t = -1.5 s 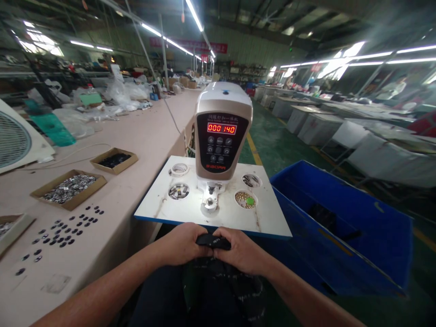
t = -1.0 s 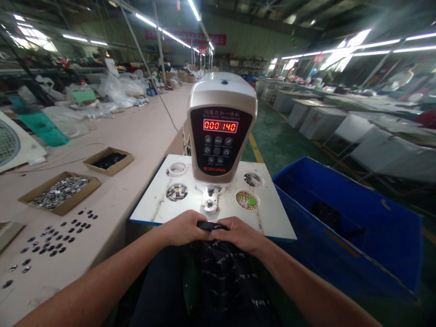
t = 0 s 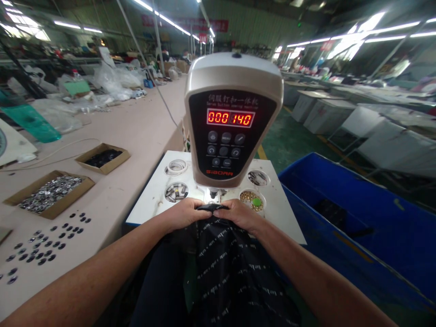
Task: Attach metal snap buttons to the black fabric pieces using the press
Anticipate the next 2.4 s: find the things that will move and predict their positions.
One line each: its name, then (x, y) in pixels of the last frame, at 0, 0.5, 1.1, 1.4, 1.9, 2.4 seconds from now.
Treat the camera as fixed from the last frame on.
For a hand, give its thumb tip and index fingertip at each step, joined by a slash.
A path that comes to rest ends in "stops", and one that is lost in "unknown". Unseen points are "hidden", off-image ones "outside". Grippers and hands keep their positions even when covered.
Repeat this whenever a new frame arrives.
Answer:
black printed fabric piece: (232, 268) (229, 257) (229, 257) (229, 257) (219, 250) (217, 250)
left hand: (210, 215)/(206, 218) (210, 202)/(208, 206) (210, 201)/(208, 205) (210, 201)/(208, 205) (210, 202)/(204, 202) (206, 199)/(204, 198)
right hand: (214, 214)/(215, 217) (214, 202)/(215, 206) (214, 201)/(213, 204) (213, 202)/(211, 203) (216, 196)/(216, 200) (216, 196)/(215, 195)

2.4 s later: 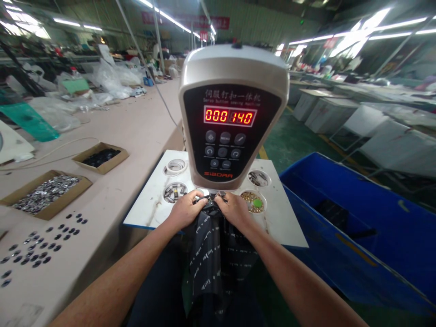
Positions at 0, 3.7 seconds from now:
left hand: (206, 200)/(203, 199) outside

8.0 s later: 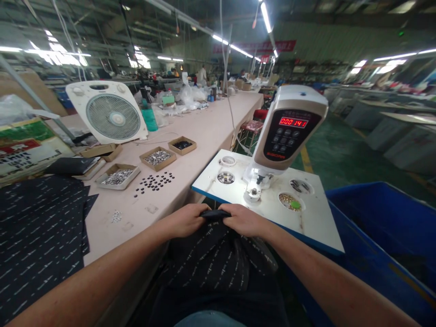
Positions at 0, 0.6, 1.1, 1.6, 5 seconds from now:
black printed fabric piece: (215, 254) (211, 277) (212, 276) (205, 277) (191, 257)
left hand: (202, 219)/(211, 220) (199, 252)/(200, 248) (194, 249)/(197, 249) (202, 250)/(202, 249) (187, 269)/(184, 263)
right hand: (227, 220)/(222, 223) (208, 234)/(212, 238) (208, 240)/(215, 244) (202, 237)/(210, 242) (190, 243)/(192, 238)

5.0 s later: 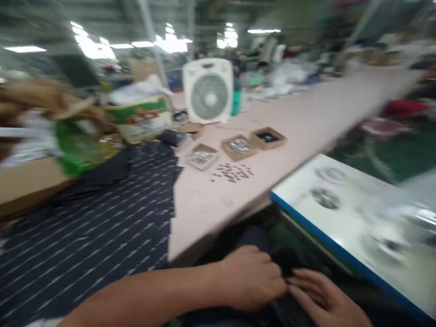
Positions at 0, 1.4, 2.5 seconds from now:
black printed fabric piece: (283, 295) outside outside
left hand: (278, 309)/(271, 295) outside outside
right hand: (282, 275)/(282, 268) outside/(322, 320) outside/(324, 319)

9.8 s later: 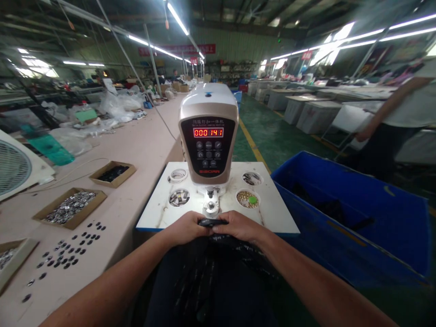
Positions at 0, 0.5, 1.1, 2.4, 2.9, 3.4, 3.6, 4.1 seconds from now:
black printed fabric piece: (218, 268) (221, 238) (223, 233) (218, 238) stops
left hand: (214, 232)/(208, 235) (211, 212)/(209, 213) (211, 210)/(210, 211) (211, 202)/(207, 206) (206, 203)/(202, 203) stops
right hand: (213, 231)/(212, 230) (213, 208)/(214, 210) (213, 207)/(213, 210) (213, 198)/(212, 202) (214, 198)/(215, 202) (215, 197)/(215, 200) stops

